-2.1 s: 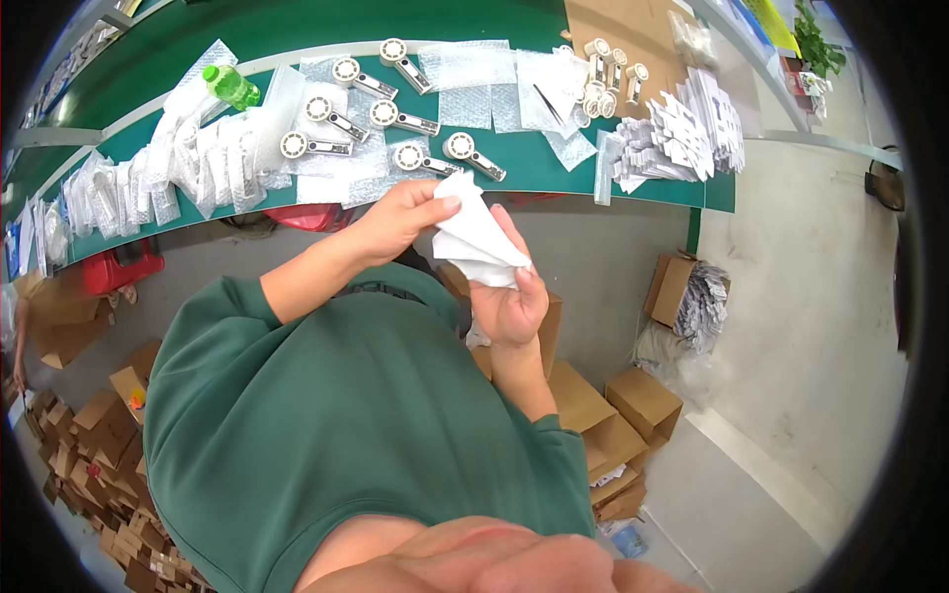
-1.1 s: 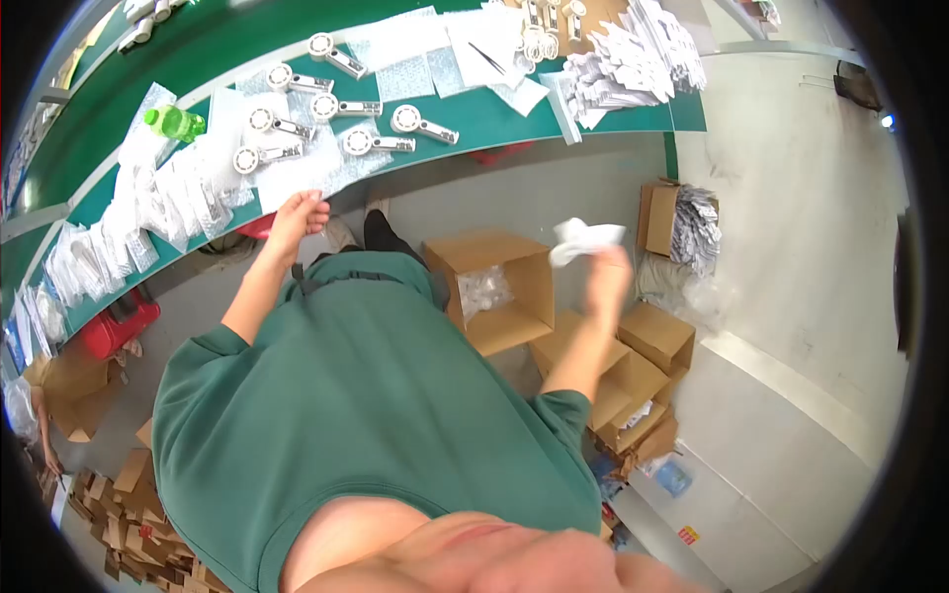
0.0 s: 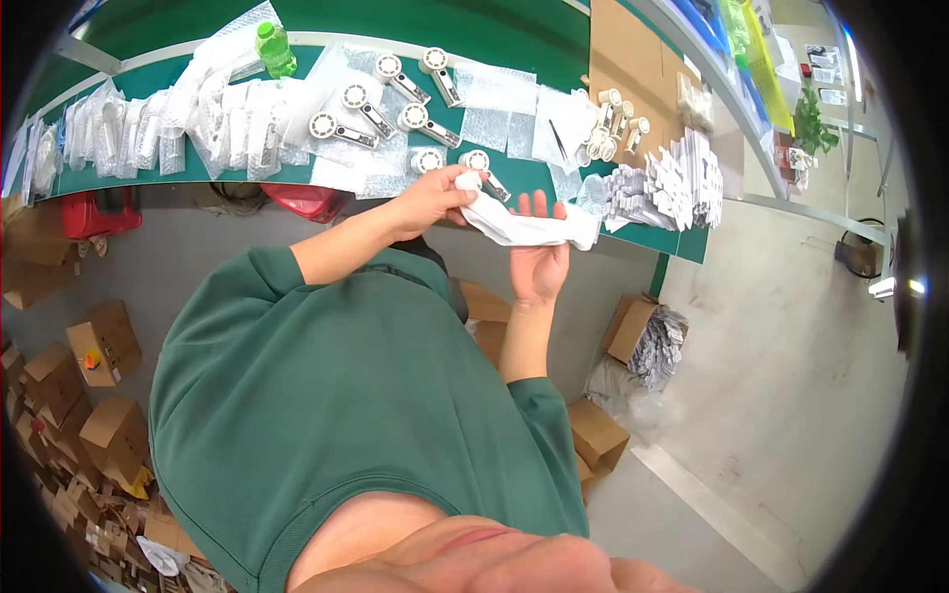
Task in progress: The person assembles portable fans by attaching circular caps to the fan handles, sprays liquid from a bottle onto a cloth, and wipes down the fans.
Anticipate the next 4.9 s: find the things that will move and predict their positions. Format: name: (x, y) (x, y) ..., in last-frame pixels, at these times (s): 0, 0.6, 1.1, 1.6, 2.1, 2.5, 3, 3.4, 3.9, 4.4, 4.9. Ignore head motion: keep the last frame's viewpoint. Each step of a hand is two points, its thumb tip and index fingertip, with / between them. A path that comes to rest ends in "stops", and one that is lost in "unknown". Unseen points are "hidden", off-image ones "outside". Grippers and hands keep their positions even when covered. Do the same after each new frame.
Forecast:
white cloth: (526, 225) (459, 139) (415, 108) (346, 137) (363, 160) (361, 220) (337, 242) (396, 259) (422, 222) (420, 198) (392, 205)
white handheld fan: (340, 130) (337, 130) (337, 144) (314, 143) (333, 141) (325, 191) (305, 163) (390, 194) (416, 172) (419, 160) (376, 140)
left hand: (475, 192)/(486, 178) (346, 119)/(338, 138) (355, 144)/(348, 137) (329, 147)/(348, 124) (298, 161)/(340, 123) (300, 218)/(333, 150) (245, 173)/(291, 122) (386, 224)/(376, 161) (401, 171)/(409, 134) (400, 149)/(415, 127) (355, 114)/(370, 111)
right hand: (566, 229)/(559, 202) (484, 141)/(462, 128) (444, 101)/(412, 91) (359, 193)/(340, 164) (371, 182)/(372, 121) (346, 244)/(346, 182) (351, 224)/(366, 169) (386, 238)/(357, 194) (457, 150)/(391, 156) (456, 154)/(419, 160) (418, 166)/(392, 167)

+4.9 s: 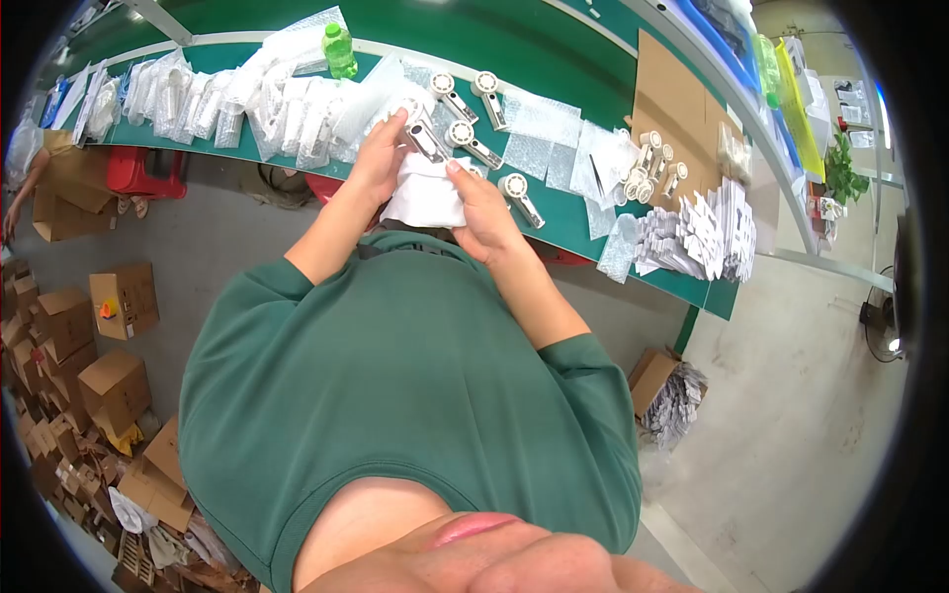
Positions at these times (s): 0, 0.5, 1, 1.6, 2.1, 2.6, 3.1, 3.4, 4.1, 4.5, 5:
white cloth: (424, 197) (456, 195) (447, 193) (464, 149) (495, 145) (431, 117) (381, 88) (455, 95) (425, 100) (491, 99) (574, 115)
white handheld fan: (418, 136) (433, 139) (447, 186) (442, 173) (439, 155) (466, 132) (429, 101) (450, 98) (485, 71) (476, 95) (517, 116)
left hand: (403, 112)/(417, 113) (429, 133)/(429, 121) (443, 139)/(477, 146) (378, 155)/(386, 140) (413, 173)/(396, 151) (369, 76)/(379, 59) (298, 99)/(318, 65) (341, 226)/(359, 109) (387, 124)/(422, 94) (403, 153)/(434, 111) (473, 204)/(479, 134)
right hand: (453, 164)/(429, 163) (493, 149)/(460, 144) (463, 170)/(494, 114) (486, 135)/(517, 99) (550, 143)/(534, 116) (486, 159)/(485, 102) (426, 121)/(469, 74) (532, 73)/(516, 48) (373, 175)/(366, 104) (572, 38)/(586, 1) (561, 110)/(586, 50)

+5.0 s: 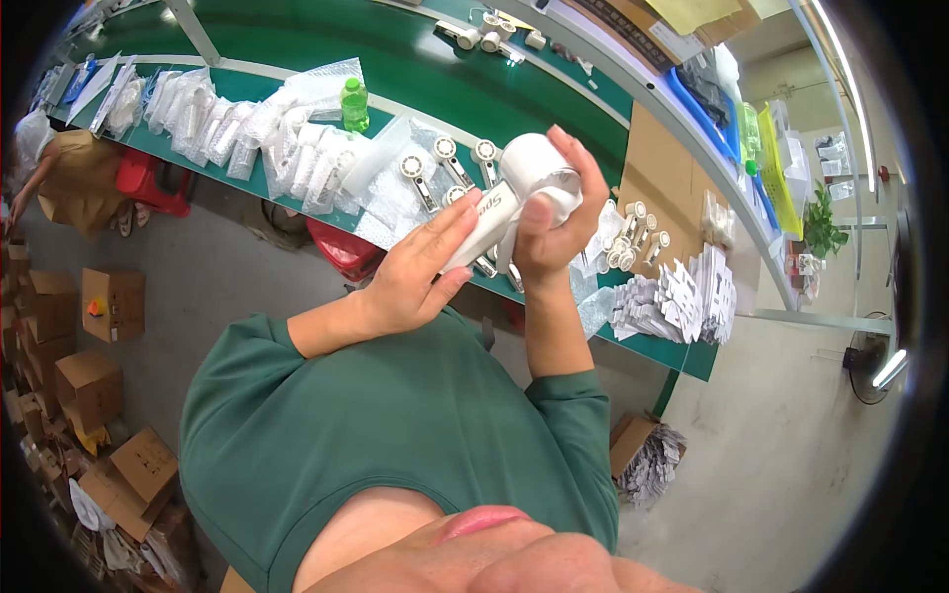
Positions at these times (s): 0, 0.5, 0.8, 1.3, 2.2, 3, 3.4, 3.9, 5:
white cloth: (555, 200) (524, 234) (489, 215) (517, 218) (493, 227) (464, 189) (413, 243) (398, 255) (401, 231)
white handheld fan: (509, 199) (491, 199) (467, 209) (473, 221) (469, 203) (440, 227) (411, 272) (394, 275) (383, 240)
left hand: (465, 269)/(476, 211) (432, 222)/(457, 180) (418, 225)/(452, 195) (455, 261)/(462, 199) (418, 240)/(446, 196) (432, 269)/(437, 212) (407, 238)/(424, 196) (382, 254)/(403, 207) (375, 236)/(358, 196)
right hand: (544, 197)/(571, 142) (484, 219)/(545, 142) (507, 168)/(516, 140) (530, 150)/(492, 138) (506, 193)/(491, 174) (470, 192)/(458, 178) (412, 253)/(404, 242) (396, 277)/(386, 257) (414, 252)/(421, 221)

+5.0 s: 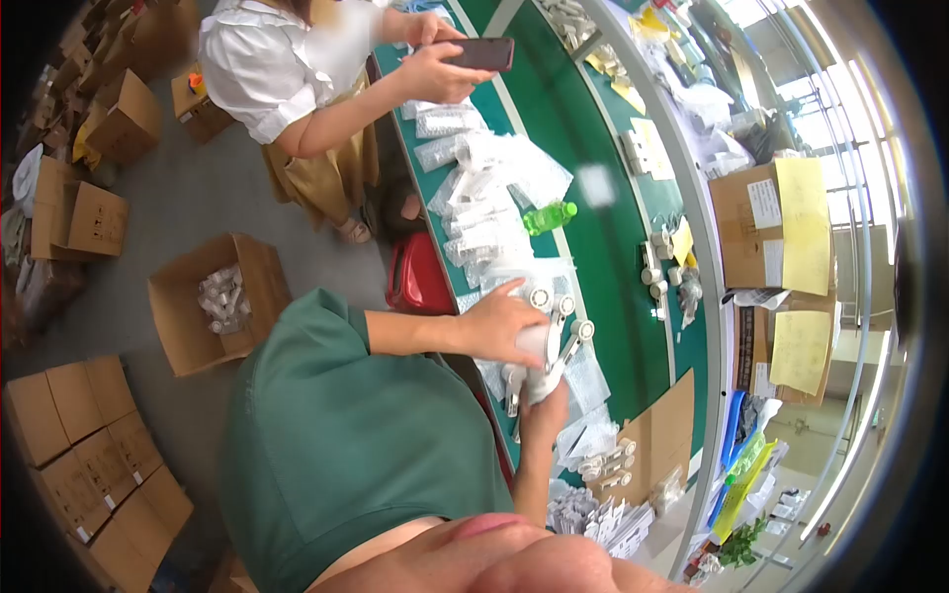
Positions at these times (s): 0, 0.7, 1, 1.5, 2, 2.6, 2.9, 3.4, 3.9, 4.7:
white cloth: (540, 371) (500, 392) (523, 391) (565, 398) (512, 416) (409, 441) (403, 448) (374, 407) (377, 406) (499, 421)
white handheld fan: (522, 363) (513, 393) (521, 371) (550, 394) (512, 404) (428, 444) (421, 446) (373, 411) (380, 416) (521, 405)
bubble wrap sleeve: (572, 491) (572, 491) (572, 491) (572, 491) (572, 491) (572, 491) (572, 491) (427, 440) (437, 428) (572, 355)
left hand: (534, 367)/(544, 326) (500, 402)/(541, 383) (523, 383)/(538, 355) (549, 370)/(550, 355) (508, 386)/(498, 385) (434, 450)/(441, 447) (426, 448)/(428, 443) (389, 405)/(399, 405) (410, 396)/(408, 389) (511, 337)/(517, 332)
right hand: (524, 383)/(549, 371) (497, 406)/(494, 387) (504, 395)/(529, 390) (544, 408)/(563, 401) (525, 441)/(526, 435) (410, 441)/(403, 442) (406, 452)/(406, 443) (376, 407)/(372, 406) (379, 409)/(375, 408) (497, 429)/(502, 416)

